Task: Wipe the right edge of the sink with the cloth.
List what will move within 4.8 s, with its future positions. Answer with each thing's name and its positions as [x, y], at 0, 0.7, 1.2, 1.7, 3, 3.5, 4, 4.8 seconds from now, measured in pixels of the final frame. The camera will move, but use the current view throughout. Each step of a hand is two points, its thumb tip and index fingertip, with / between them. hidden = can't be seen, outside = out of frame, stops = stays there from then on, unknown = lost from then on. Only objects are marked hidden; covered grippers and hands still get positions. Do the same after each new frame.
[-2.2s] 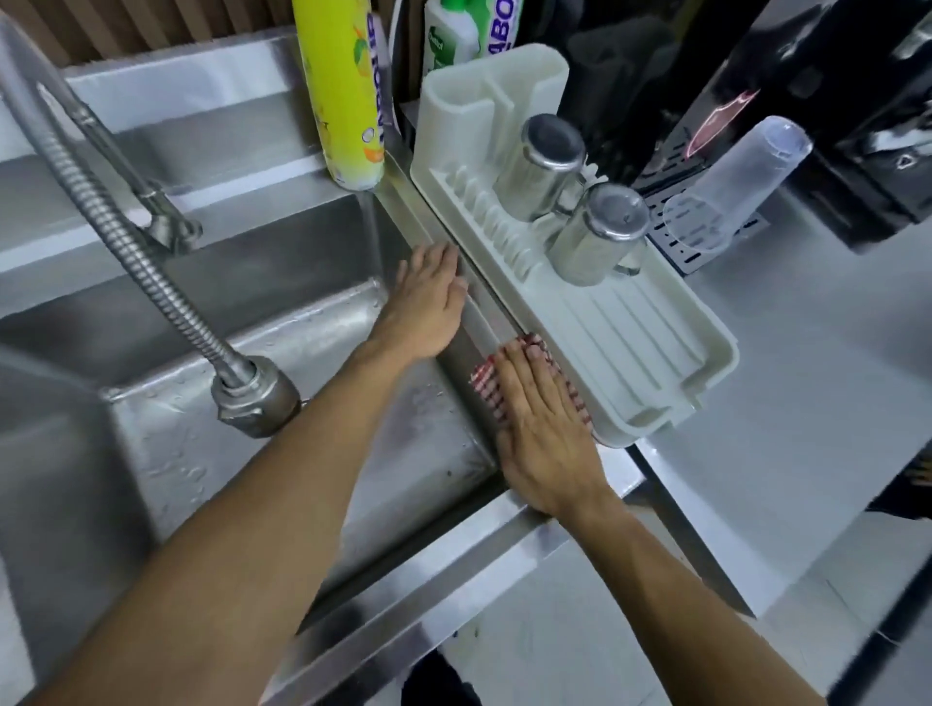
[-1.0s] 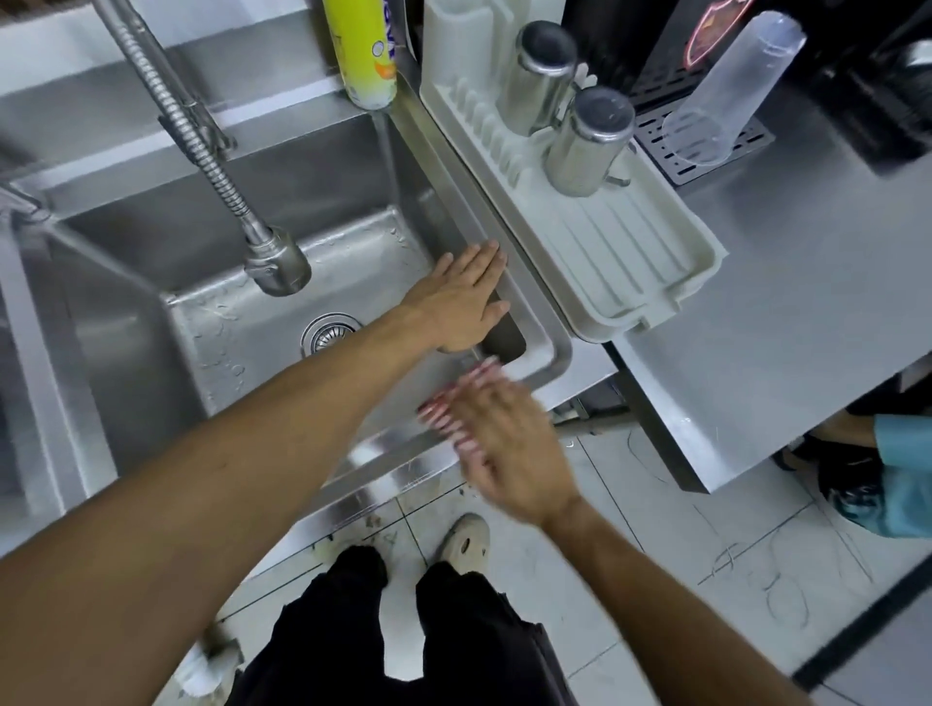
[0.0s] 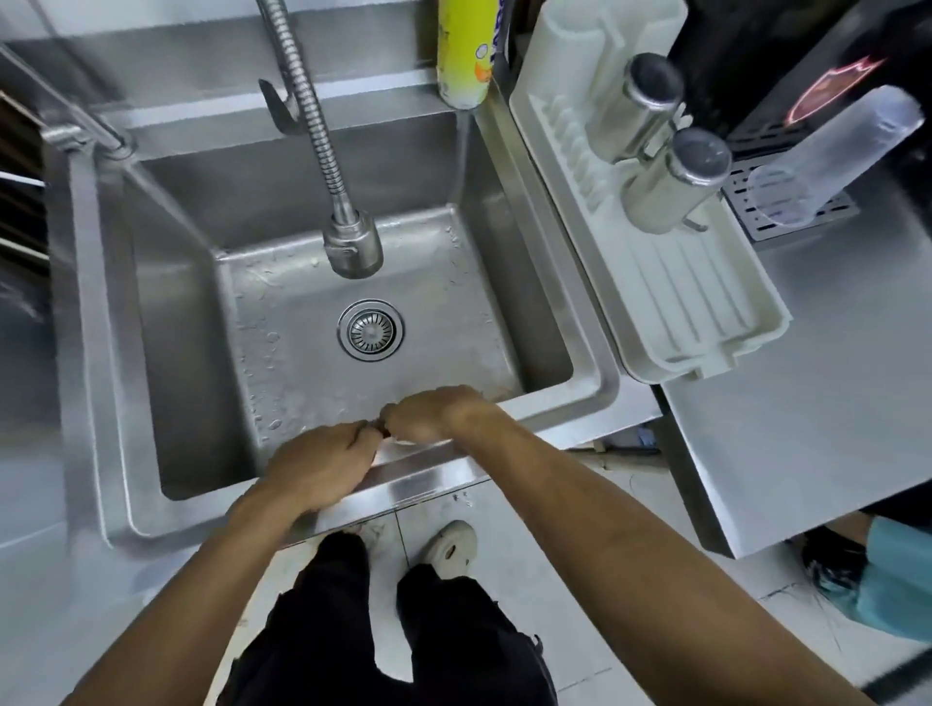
red and white checkered cloth: [386, 428] [507, 269] [501, 185] [493, 168] [450, 237] [327, 163] [344, 170] [182, 251]
left hand: [373, 422]/[370, 456] [463, 403]/[466, 404] [508, 385]/[511, 383] [507, 385]/[497, 405] [251, 157]/[261, 106] [245, 141]/[265, 111] [243, 139]/[272, 114] [208, 124]/[230, 109]
right hand: [393, 419]/[402, 430] [525, 314]/[509, 289] [500, 237]/[482, 208] [490, 212]/[471, 175] [460, 240]/[445, 239] [314, 147]/[344, 151] [329, 142]/[350, 157] [169, 221]/[158, 240]

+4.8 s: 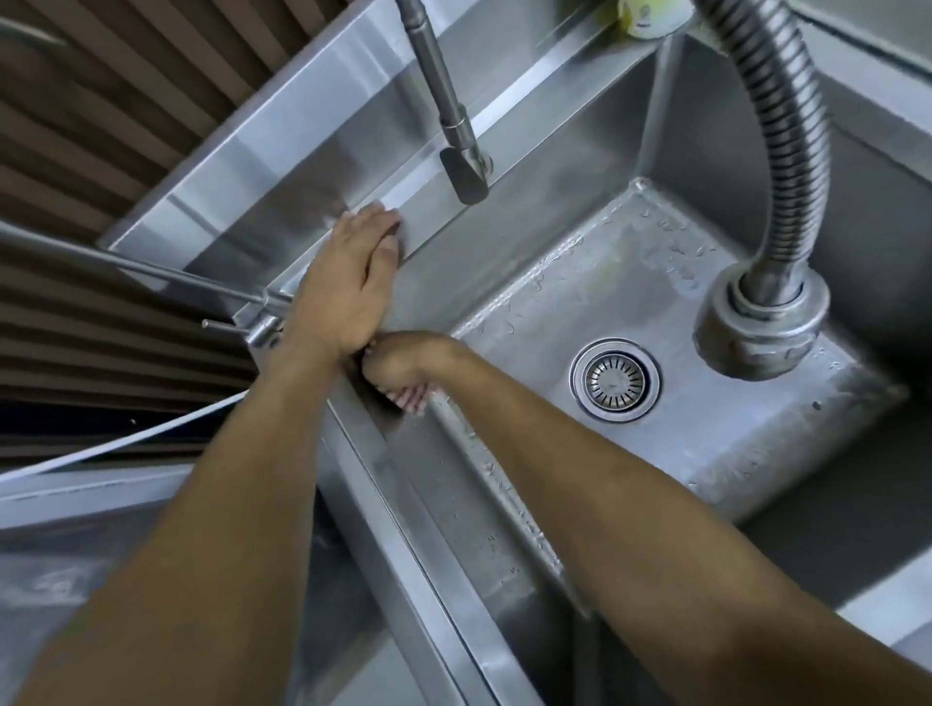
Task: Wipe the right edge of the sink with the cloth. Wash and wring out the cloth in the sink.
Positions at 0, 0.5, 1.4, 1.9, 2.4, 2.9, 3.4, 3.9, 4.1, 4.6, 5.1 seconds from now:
red and white checkered cloth: [406, 393] [377, 365] [441, 477] [554, 484] [680, 491] [824, 499] [726, 392] [664, 398] [681, 395] [713, 392] [704, 387]
left hand: [386, 241]/[392, 211] [338, 370]/[314, 328] [382, 393]/[324, 344] [451, 510]/[380, 447] [462, 516]/[394, 457] [581, 400]/[507, 358] [472, 137]/[507, 179] [569, 275]/[598, 328] [644, 322]/[678, 343] [694, 374]/[676, 372] [696, 376]/[650, 368]
right hand: [381, 367]/[381, 393] [375, 381]/[372, 371] [434, 481]/[434, 471] unknown

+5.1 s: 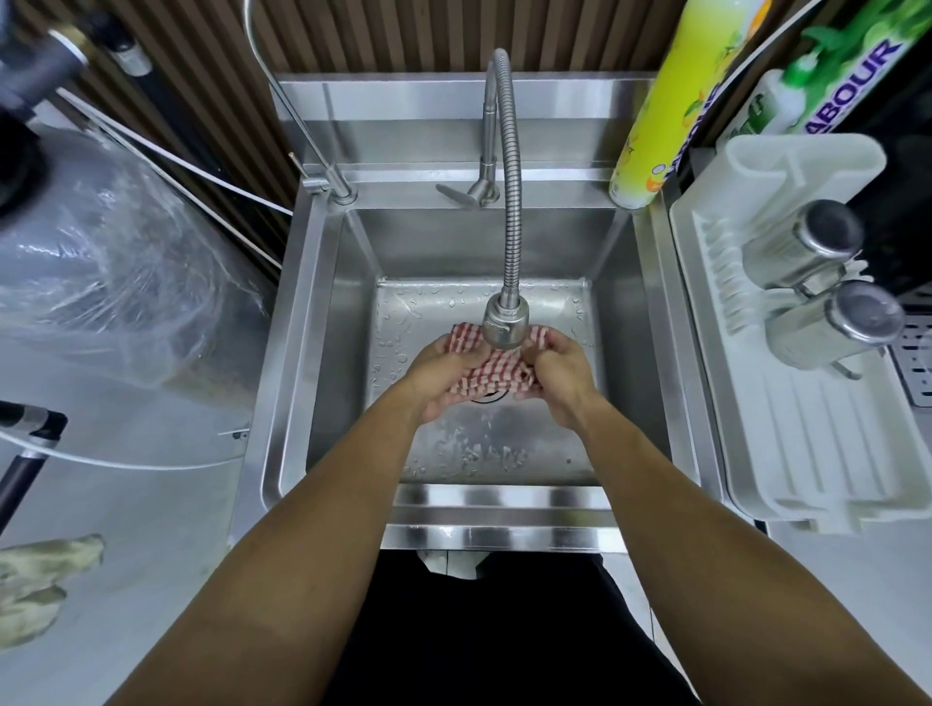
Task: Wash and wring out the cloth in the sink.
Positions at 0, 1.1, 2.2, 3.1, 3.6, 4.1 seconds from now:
red and white checkered cloth: [495, 367] [495, 372] [505, 364] [502, 367] [493, 382] [478, 383]
left hand: [491, 353]/[482, 344] [502, 358]/[491, 366] [501, 368]/[496, 355] [490, 357]/[496, 351] [489, 358]/[501, 380] [516, 387]/[506, 384]
right hand: [525, 349]/[514, 341] [508, 358]/[501, 356] [525, 376]/[511, 332] [542, 344]/[525, 327] [518, 365]/[511, 351] [508, 355]/[503, 341]

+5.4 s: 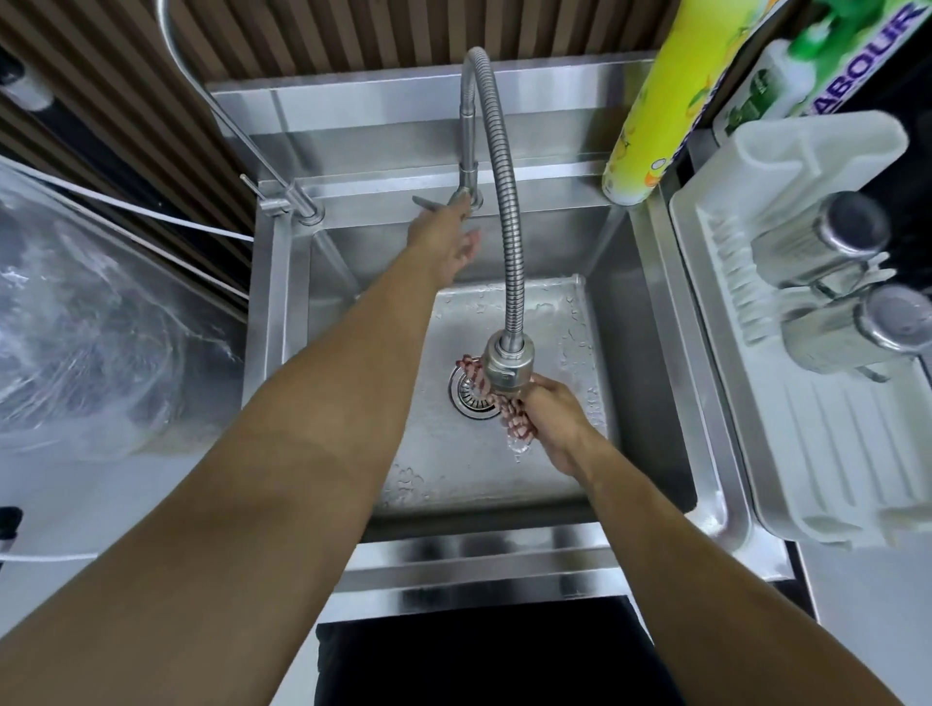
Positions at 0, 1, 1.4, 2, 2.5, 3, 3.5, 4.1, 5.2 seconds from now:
red and white checkered cloth: [502, 403] [487, 469] [479, 427] [434, 417] [402, 402] [431, 409] [416, 394] [428, 400] [434, 435]
metal faucet lever: [433, 205] [454, 201] stops
left hand: [472, 198]/[475, 208] [537, 459]/[520, 472] [480, 477]/[462, 465] [416, 417]/[423, 401] [397, 474]/[365, 438] [409, 396]/[413, 390] [407, 433]/[398, 437] [419, 430]/[407, 431] [411, 422]/[409, 422]
right hand: [501, 387]/[491, 391] [541, 428]/[495, 406] [508, 407]/[498, 393] [420, 461]/[441, 451] [440, 382]/[435, 368] [425, 466]/[447, 452] [451, 434]/[447, 358] [444, 385]/[447, 389] [423, 494]/[448, 474]

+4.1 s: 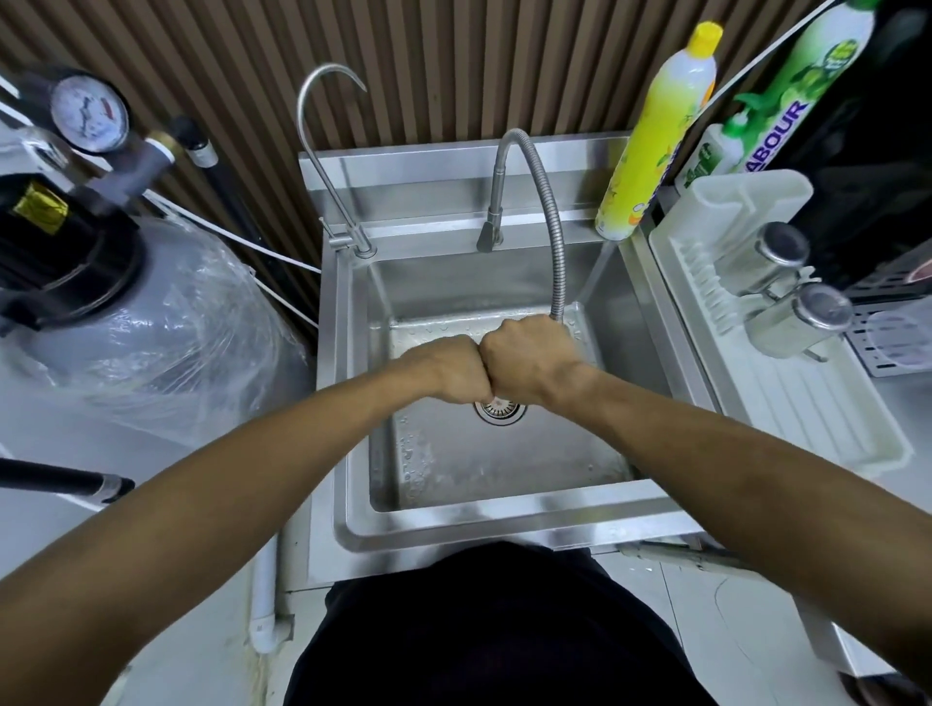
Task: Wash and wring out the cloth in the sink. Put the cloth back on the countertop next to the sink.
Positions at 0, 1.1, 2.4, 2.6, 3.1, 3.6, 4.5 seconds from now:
red and white checkered cloth: [485, 371] [488, 403] [500, 344] [485, 336] [507, 342] [733, 544] [860, 528]
left hand: [477, 396]/[469, 396] [465, 399]/[463, 399] [492, 363]/[486, 331] [469, 325]/[467, 321] [488, 310]/[490, 316] [726, 503]/[713, 492] [720, 515]/[726, 474]
right hand: [498, 358]/[500, 363] [482, 448]/[506, 423] [535, 345]/[518, 310] [515, 304]/[519, 312] [545, 346]/[551, 330] [766, 588]/[759, 566] [824, 570]/[836, 513]

